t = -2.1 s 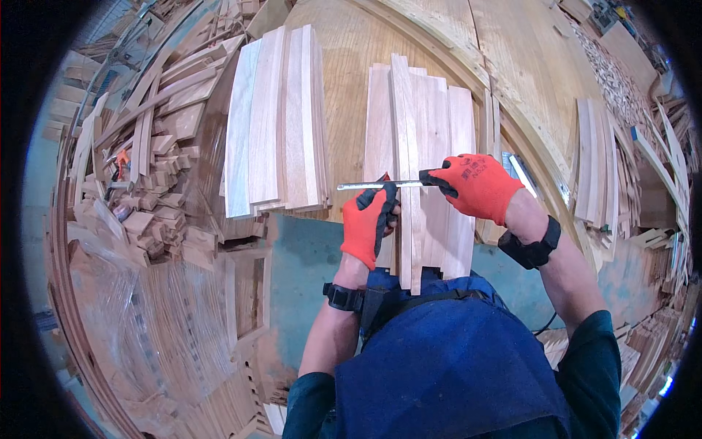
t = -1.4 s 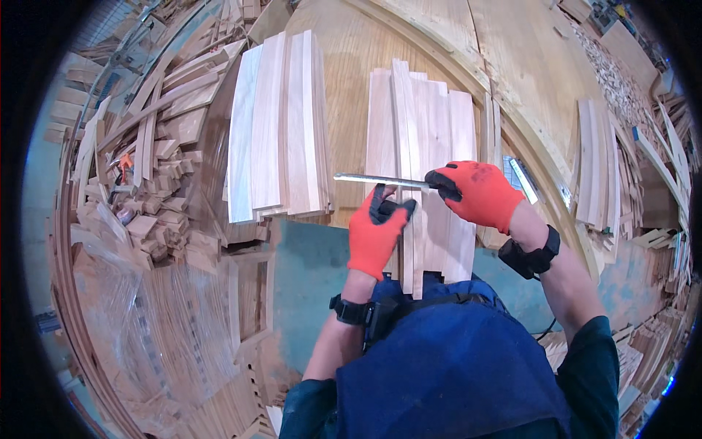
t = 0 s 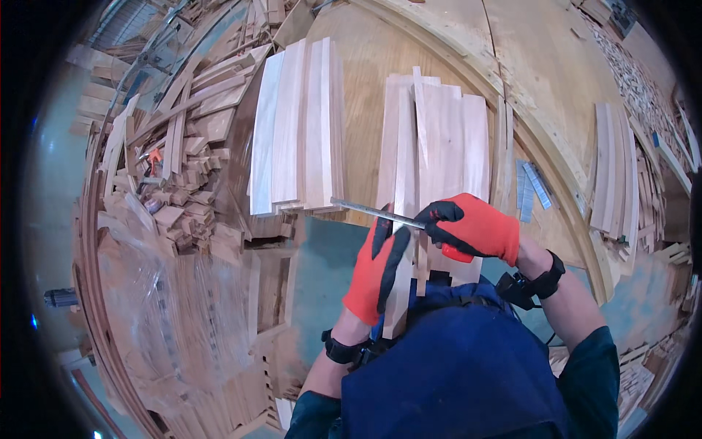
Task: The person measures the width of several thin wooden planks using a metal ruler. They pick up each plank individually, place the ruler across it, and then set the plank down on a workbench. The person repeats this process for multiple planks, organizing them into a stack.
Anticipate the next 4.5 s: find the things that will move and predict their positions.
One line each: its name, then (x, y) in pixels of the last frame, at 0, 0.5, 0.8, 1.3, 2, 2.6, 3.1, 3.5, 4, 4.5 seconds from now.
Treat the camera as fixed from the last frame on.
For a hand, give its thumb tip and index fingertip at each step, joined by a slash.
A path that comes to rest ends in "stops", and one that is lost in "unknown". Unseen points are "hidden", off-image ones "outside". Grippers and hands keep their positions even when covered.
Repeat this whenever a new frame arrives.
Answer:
red tape measure: (452, 247) (464, 245) (465, 247) (470, 250) (471, 251) (473, 251) (473, 251) (473, 251) (476, 240) (539, 221)
pale wooden plank: (404, 203) (411, 208) (410, 208) (411, 211) (412, 212) (414, 212) (413, 206) (413, 209) (409, 205) (424, 173)
left hand: (401, 234)/(385, 205) (399, 231)/(404, 216) (400, 235)/(403, 220) (402, 238)/(405, 223) (402, 236)/(405, 224) (399, 232)/(403, 221) (400, 237)/(402, 221) (402, 236)/(404, 222) (417, 245)/(400, 219) (440, 231)/(409, 191)
right hand: (435, 233)/(431, 237) (444, 234)/(426, 229) (445, 234)/(424, 228) (451, 235)/(425, 227) (451, 237)/(428, 229) (456, 240)/(429, 228) (450, 238)/(428, 228) (450, 239)/(427, 229) (456, 219)/(436, 209) (542, 199)/(535, 197)

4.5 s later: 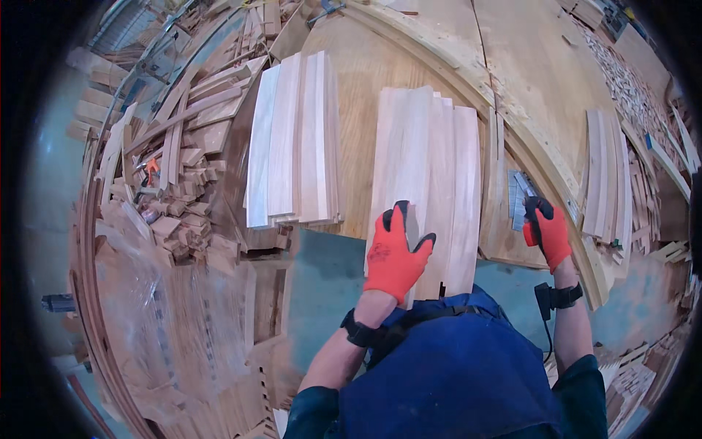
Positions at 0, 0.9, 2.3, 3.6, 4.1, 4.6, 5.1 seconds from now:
red tape measure: (530, 228) hidden (515, 222) (515, 222) (515, 222) (525, 222) (534, 216)
pale wooden plank: (415, 187) (372, 210) (306, 134) stops
pale wooden plank: hidden hidden (419, 183) (414, 166) (450, 161) (466, 178) (466, 178)
pale wooden plank: hidden hidden (385, 182) (383, 176) (382, 174) (376, 179) (370, 182)
left hand: (432, 242)/(401, 204) (387, 280)/(353, 237) (372, 264)/(369, 252) (386, 261)/(372, 227) (377, 256)/(371, 227) (363, 273)/(363, 246) (354, 276)/(344, 244)
right hand: (532, 207)/(526, 205) (508, 225)/(508, 210) (411, 257)/(443, 244) (393, 240)/(419, 221) (418, 242)/(435, 215) (531, 231)/(546, 213) (532, 218)/(540, 203)

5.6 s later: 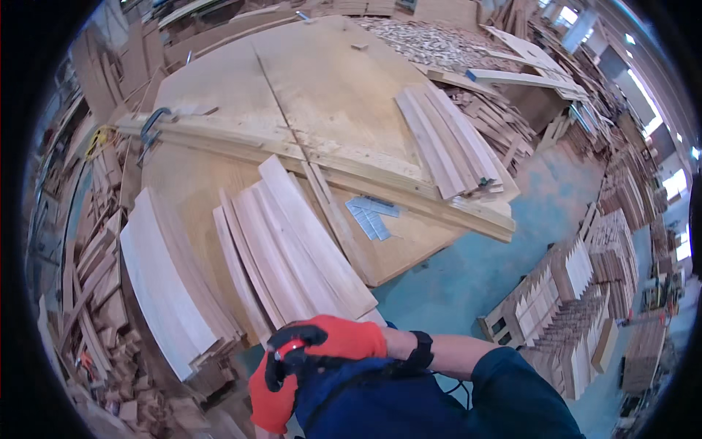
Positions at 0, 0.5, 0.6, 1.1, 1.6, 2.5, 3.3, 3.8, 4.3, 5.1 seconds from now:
red tape measure: (290, 350) (293, 356) (293, 357) (296, 361) (282, 356) (309, 328) (292, 366) (299, 364) (297, 373) (284, 371)
pale wooden plank: (240, 274) (240, 274) (240, 274) (240, 274) (240, 274) (240, 274) (266, 314) (268, 317) (266, 319) (261, 318)
left hand: (296, 376)/(284, 346) (285, 370)/(271, 347) (287, 372)/(277, 347) (294, 375)/(286, 353) (285, 370)/(289, 362) (260, 365)/(259, 356) (317, 372)/(293, 353) (314, 376)/(289, 347) (314, 375)/(288, 347) (302, 375)/(281, 353)
right hand: (298, 355)/(277, 342) (290, 369)/(272, 341) (290, 366)/(273, 334) (313, 367)/(287, 343) (321, 373)/(298, 352) (339, 316)/(336, 309) (318, 354)/(316, 348) (333, 357)/(329, 347) (330, 361)/(324, 355) (318, 365)/(314, 355)

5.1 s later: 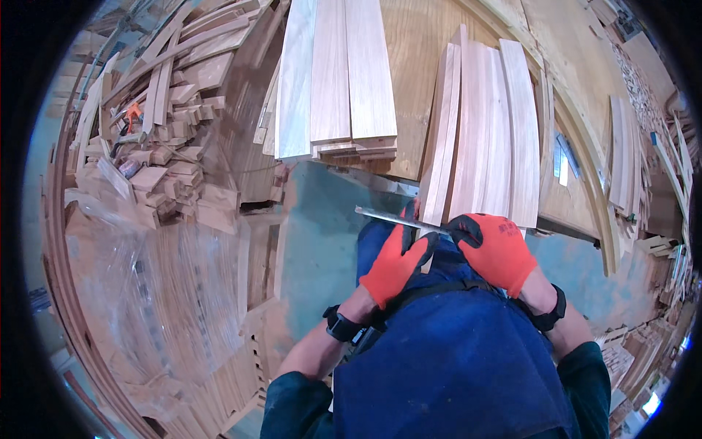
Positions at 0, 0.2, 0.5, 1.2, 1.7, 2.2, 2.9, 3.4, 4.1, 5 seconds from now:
red tape measure: (417, 223) (414, 223) (413, 224) (408, 223) stops
pale wooden plank: (441, 154) (440, 154) (438, 155) (438, 155) (436, 150) (434, 150) (433, 147) (432, 147) (433, 146) (441, 137)
left hand: (427, 239)/(414, 202) (426, 239)/(415, 203) (424, 236)/(414, 203) (423, 237)/(415, 203) (420, 235)/(412, 208) (416, 232)/(408, 207) (406, 227)/(414, 228) (406, 228)/(405, 209) (410, 235)/(411, 213) (415, 242)/(408, 216)
right hand: (459, 242)/(459, 229) (459, 240)/(452, 223) (456, 245)/(453, 224) (453, 245)/(450, 224) (449, 243)/(445, 224) (444, 238)/(441, 228) (437, 236)/(438, 235) (440, 235)/(441, 235) (439, 235)/(441, 233) (443, 234)/(443, 223)

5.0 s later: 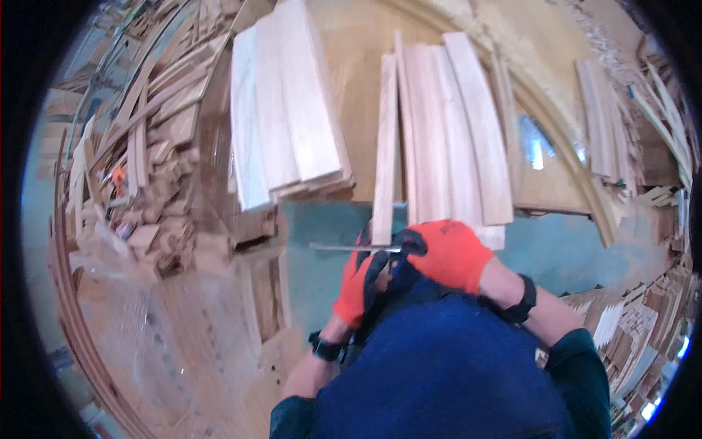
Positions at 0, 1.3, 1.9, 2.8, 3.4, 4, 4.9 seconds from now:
red tape measure: (371, 248) (543, 160) stops
pale wooden plank: (485, 126) (485, 126) (485, 126) (495, 146) (473, 139) (484, 145) (459, 151)
pale wooden plank: (385, 159) (394, 130) (385, 134) (383, 134) (380, 134) (377, 134) (415, 143)
pale wooden plank: (408, 132) (411, 130) (403, 133) (401, 133) (397, 133) (393, 133) (430, 145)
pale wooden plank: hidden (429, 143) (429, 143) (429, 143) (429, 143) (459, 144) (443, 149)
left hand: (388, 262)/(378, 238) (412, 221)/(382, 187) (408, 237)/(381, 195) (403, 237)/(388, 203) (398, 235)/(381, 198) (397, 236)/(384, 198) (411, 227)/(390, 186)
right hand: (410, 251)/(411, 239) (436, 204)/(450, 198) (472, 194)/(488, 176) (500, 230)/(503, 232) (481, 222)/(476, 215) (491, 205)/(445, 215) (469, 217)/(461, 210)

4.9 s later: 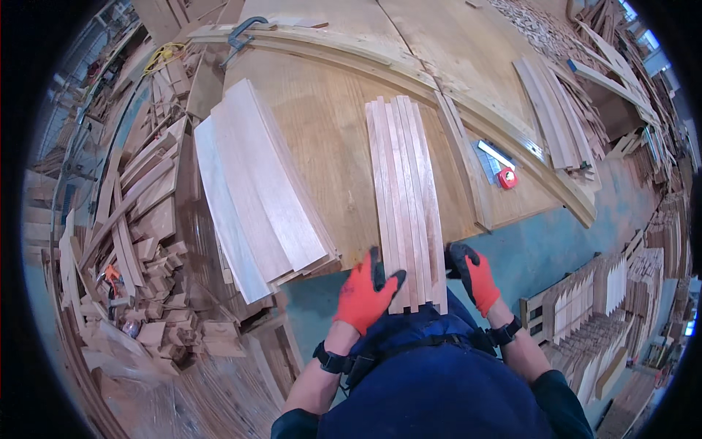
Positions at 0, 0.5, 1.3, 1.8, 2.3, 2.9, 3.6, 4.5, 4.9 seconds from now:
red tape measure: (506, 178) (506, 178) (500, 177) (511, 170) (455, 264) hidden hidden hidden (468, 287)
left hand: (401, 279)/(372, 246) (406, 256)/(374, 225) (440, 270)/(409, 217) (431, 249)/(404, 208) (406, 306)/(402, 276) (430, 319)/(429, 294) (451, 308)/(439, 282) (434, 307)/(438, 297) (457, 314)/(452, 289)
right hand: (451, 252)/(443, 247) (433, 241)/(432, 229) (497, 187)/(503, 165) (508, 172)/(507, 161) (456, 272)/(436, 250) (436, 307)/(425, 279) (452, 301)/(438, 259) (458, 324)/(439, 286) (467, 300)/(453, 258)

